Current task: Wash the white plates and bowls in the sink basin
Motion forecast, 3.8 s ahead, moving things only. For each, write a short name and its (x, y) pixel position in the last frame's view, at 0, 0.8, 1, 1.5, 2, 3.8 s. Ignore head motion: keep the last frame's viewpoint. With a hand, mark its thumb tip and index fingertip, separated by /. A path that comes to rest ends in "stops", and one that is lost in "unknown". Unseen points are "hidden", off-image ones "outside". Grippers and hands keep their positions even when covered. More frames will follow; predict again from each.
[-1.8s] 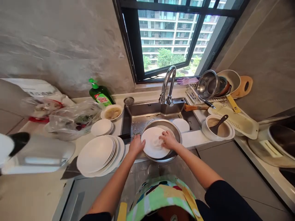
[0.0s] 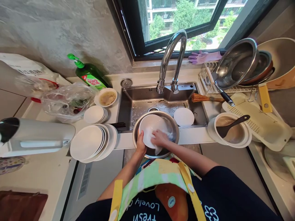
large white bowl: (153, 131) (155, 132) (155, 134) (153, 134) (155, 133) (155, 136)
white dishcloth: (158, 146) (154, 146) (156, 141) (154, 126) (148, 144) (150, 130)
right hand: (152, 138)/(153, 136) (147, 139)/(145, 138) (154, 141)/(152, 138) (153, 129)/(150, 129) (146, 134)/(144, 131) (150, 131)/(149, 127)

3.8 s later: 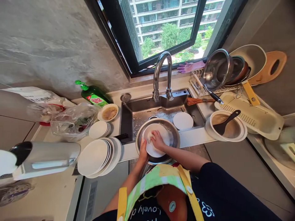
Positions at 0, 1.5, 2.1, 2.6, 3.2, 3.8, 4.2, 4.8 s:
white dishcloth: (152, 137) (156, 144) (164, 136) (151, 146) (159, 126) (155, 147) (155, 135) (154, 147)
left hand: (145, 139)/(147, 134) (144, 137)/(146, 134) (146, 137)/(145, 133) (143, 138)/(144, 134) (144, 137)/(146, 134) (141, 136)/(146, 134) (144, 135)/(146, 132) (141, 131)/(148, 131)
right hand: (152, 138)/(150, 135) (157, 145)/(153, 144) (159, 142)/(156, 139) (147, 142)/(146, 141) (159, 128)/(156, 124) (152, 146)/(148, 144) (154, 136)/(151, 135) (152, 150)/(148, 144)

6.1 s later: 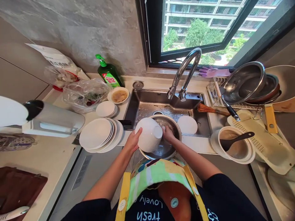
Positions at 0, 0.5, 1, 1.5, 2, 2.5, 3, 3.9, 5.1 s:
white dishcloth: hidden (162, 128) (151, 128) (154, 127) (160, 121) (161, 122) hidden hidden (157, 123)
left hand: (143, 128)/(145, 128) (149, 133)/(147, 130) (155, 134)/(154, 129) (156, 135)/(155, 130) (155, 135)/(153, 131) (152, 135)/(152, 131) (148, 136)/(148, 129) (146, 131)/(146, 129) (148, 135)/(147, 133)
right hand: (163, 128)/(163, 127) (165, 131)/(162, 125) (152, 133)/(148, 126) (157, 133)/(149, 126) (160, 122)/(157, 117) (160, 122)/(157, 119) unknown

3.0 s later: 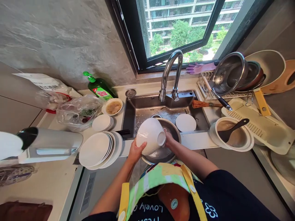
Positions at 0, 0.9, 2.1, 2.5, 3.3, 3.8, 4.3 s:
white dishcloth: hidden hidden (154, 127) (149, 131) (159, 134) (164, 136) (159, 129)
left hand: (146, 142)/(145, 135) (143, 137)/(144, 135) (146, 141)/(146, 138) (149, 141)/(147, 142) (140, 134)/(141, 132) (140, 139)/(143, 135) (142, 138)/(144, 136)

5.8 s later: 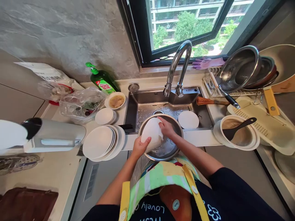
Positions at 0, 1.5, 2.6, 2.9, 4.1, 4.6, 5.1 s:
white dishcloth: (160, 126) (167, 134) (160, 133) (161, 132) (156, 134) (162, 132) (161, 128)
left hand: (151, 138)/(151, 138) (144, 137)/(147, 131) (148, 133)/(149, 131) stops
right hand: (160, 123)/(156, 118) (162, 126)/(162, 129) (159, 135)/(158, 133) (162, 131)/(161, 131) (158, 135)/(154, 135) (163, 133)/(160, 133) (165, 130)/(162, 124)

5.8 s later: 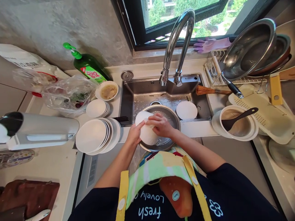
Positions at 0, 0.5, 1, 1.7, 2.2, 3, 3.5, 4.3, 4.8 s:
white dishcloth: (152, 122) (155, 132) (161, 130) (153, 125) (146, 121) (148, 119) (160, 114) (161, 114) (159, 118)
left hand: (146, 121)/(146, 120) (146, 122)/(146, 122) (144, 122)/(145, 122) (145, 131)/(146, 125) (151, 127)/(152, 124) (150, 130)/(150, 124) (148, 129)/(148, 127) (142, 130)/(144, 126) (144, 130)/(146, 127)
right hand: (154, 126)/(146, 125) (155, 136)/(154, 139) (164, 131)/(161, 135) (162, 122)/(158, 119) (147, 127)/(140, 120) (146, 125)/(138, 118) (158, 113)/(157, 114) (160, 115)/(158, 114) (161, 120)/(157, 116)

